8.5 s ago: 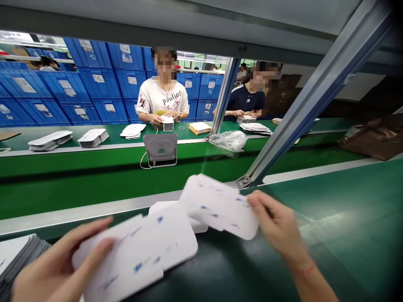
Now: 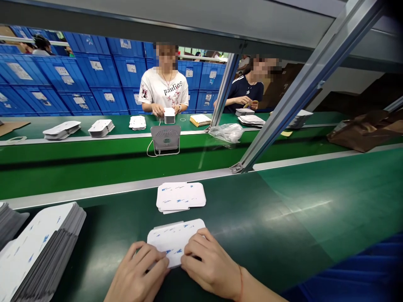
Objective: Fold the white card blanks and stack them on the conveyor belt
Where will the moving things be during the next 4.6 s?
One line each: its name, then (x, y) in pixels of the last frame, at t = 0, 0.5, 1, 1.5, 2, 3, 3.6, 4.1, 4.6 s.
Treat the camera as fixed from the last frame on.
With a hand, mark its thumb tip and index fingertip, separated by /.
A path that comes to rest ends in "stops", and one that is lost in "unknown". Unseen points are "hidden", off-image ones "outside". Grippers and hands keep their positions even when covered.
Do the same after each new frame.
stack of white card blanks with blue print: (177, 242) (171, 250) (169, 259) (170, 265) (167, 265) (171, 259) (175, 256) (174, 246) (170, 249)
left hand: (165, 262)/(171, 267) (160, 235)/(161, 231) (156, 255)/(161, 251) (156, 270)/(158, 272) (161, 269)/(169, 262) (162, 233)/(165, 242) (162, 235)/(168, 231) (163, 248)/(162, 224) (167, 250)/(173, 242)
right hand: (184, 263)/(187, 267) (183, 233)/(178, 222) (185, 239)/(180, 245) (184, 260)/(182, 257) (177, 263)/(175, 259) (177, 291)/(174, 265) (181, 280)/(179, 283) (193, 241)/(195, 207) (196, 225)/(185, 229)

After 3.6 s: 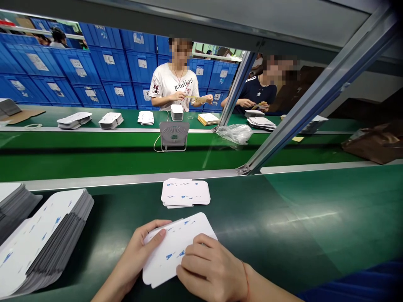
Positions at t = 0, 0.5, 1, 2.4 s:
stack of white card blanks with blue print: (178, 248) (178, 239) (174, 241) (183, 239)
left hand: (167, 227)/(171, 224) (167, 240)/(167, 217) (170, 242)/(177, 235) (169, 252)/(173, 253)
right hand: (184, 272)/(181, 275) (197, 237)/(200, 204) (201, 221)/(189, 224) (184, 259)/(185, 267)

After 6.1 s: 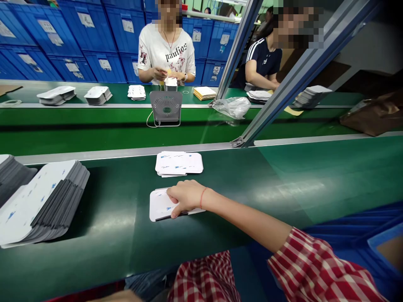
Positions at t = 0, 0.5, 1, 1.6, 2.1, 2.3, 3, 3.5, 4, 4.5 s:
right hand: (172, 221)/(176, 204) (173, 221)/(177, 205) (173, 222)/(177, 205) (173, 222)/(176, 206) (173, 222)/(176, 205) (172, 221)/(176, 204) (168, 219)/(176, 202) (172, 218)/(177, 205) (175, 218)/(181, 204) (183, 217)/(179, 202)

